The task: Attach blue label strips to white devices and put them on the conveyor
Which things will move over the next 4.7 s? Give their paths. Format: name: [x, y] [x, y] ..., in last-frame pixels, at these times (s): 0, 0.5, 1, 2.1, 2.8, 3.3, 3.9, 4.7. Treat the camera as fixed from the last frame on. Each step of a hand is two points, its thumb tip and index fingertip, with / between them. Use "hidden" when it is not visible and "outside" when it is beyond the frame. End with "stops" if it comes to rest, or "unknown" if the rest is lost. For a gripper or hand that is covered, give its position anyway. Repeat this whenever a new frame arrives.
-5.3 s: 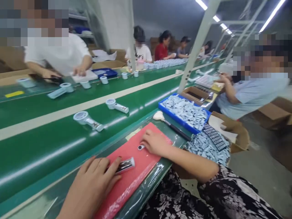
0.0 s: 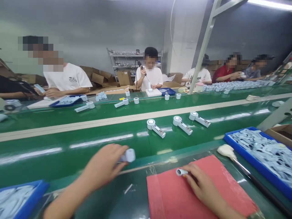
white handheld fan body: [124, 158] [183, 192] [181, 193] [181, 191] [182, 190] [178, 191] [179, 190] [188, 210]
light blue label strip with black oval: [182, 172] [200, 171] [185, 190] [185, 193] [187, 191] [184, 192] [185, 191] [191, 214]
left hand: [123, 158]/[125, 150] [179, 195]/[177, 182] [183, 192]/[186, 189] [172, 200]/[182, 192] [170, 200]/[188, 188] [166, 209]/[182, 199] [168, 201]/[182, 195] [189, 217]/[188, 202]
right hand: [185, 173]/[180, 172] [203, 175]/[198, 170] [190, 194]/[189, 193] [190, 191]/[181, 188] [190, 190]/[181, 188] [191, 191]/[181, 188] [191, 191]/[181, 187] outside/[184, 197]

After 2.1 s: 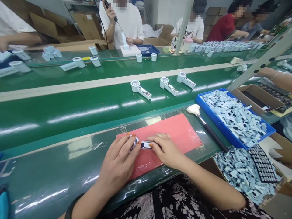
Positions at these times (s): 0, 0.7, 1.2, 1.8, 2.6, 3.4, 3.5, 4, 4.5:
white handheld fan body: [142, 144] [142, 143] [140, 144] [141, 144] [145, 155] [138, 142] [138, 143] [140, 145] [146, 154]
light blue label strip with black oval: [146, 145] [147, 143] [145, 145] [146, 144] [147, 157] [142, 141] [143, 141] [144, 142] [148, 155]
left hand: [133, 151]/[142, 144] [132, 151]/[146, 141] [128, 157]/[141, 149] [131, 152]/[142, 147] [145, 159]/[147, 150] [140, 144]/[145, 141] [141, 143]/[145, 141] [142, 144]/[145, 143] [144, 159]/[147, 150]
right hand: [150, 143]/[144, 142] [151, 142]/[145, 142] [151, 143]/[145, 142] [151, 143]/[144, 141] [151, 160]/[145, 147] [148, 142]/[144, 142] [148, 140]/[145, 142] [149, 144]/[145, 144] [151, 157]/[145, 147]

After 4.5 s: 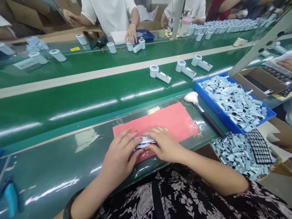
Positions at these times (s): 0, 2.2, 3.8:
white handheld fan body: [143, 144] [117, 78] [117, 78]
light blue label strip with black oval: [145, 145] [120, 81] [120, 81]
left hand: [140, 148]/[142, 140] [128, 132]/[141, 128] unknown
right hand: [147, 146]/[141, 137] [215, 105]/[217, 106] [151, 120]/[151, 122]

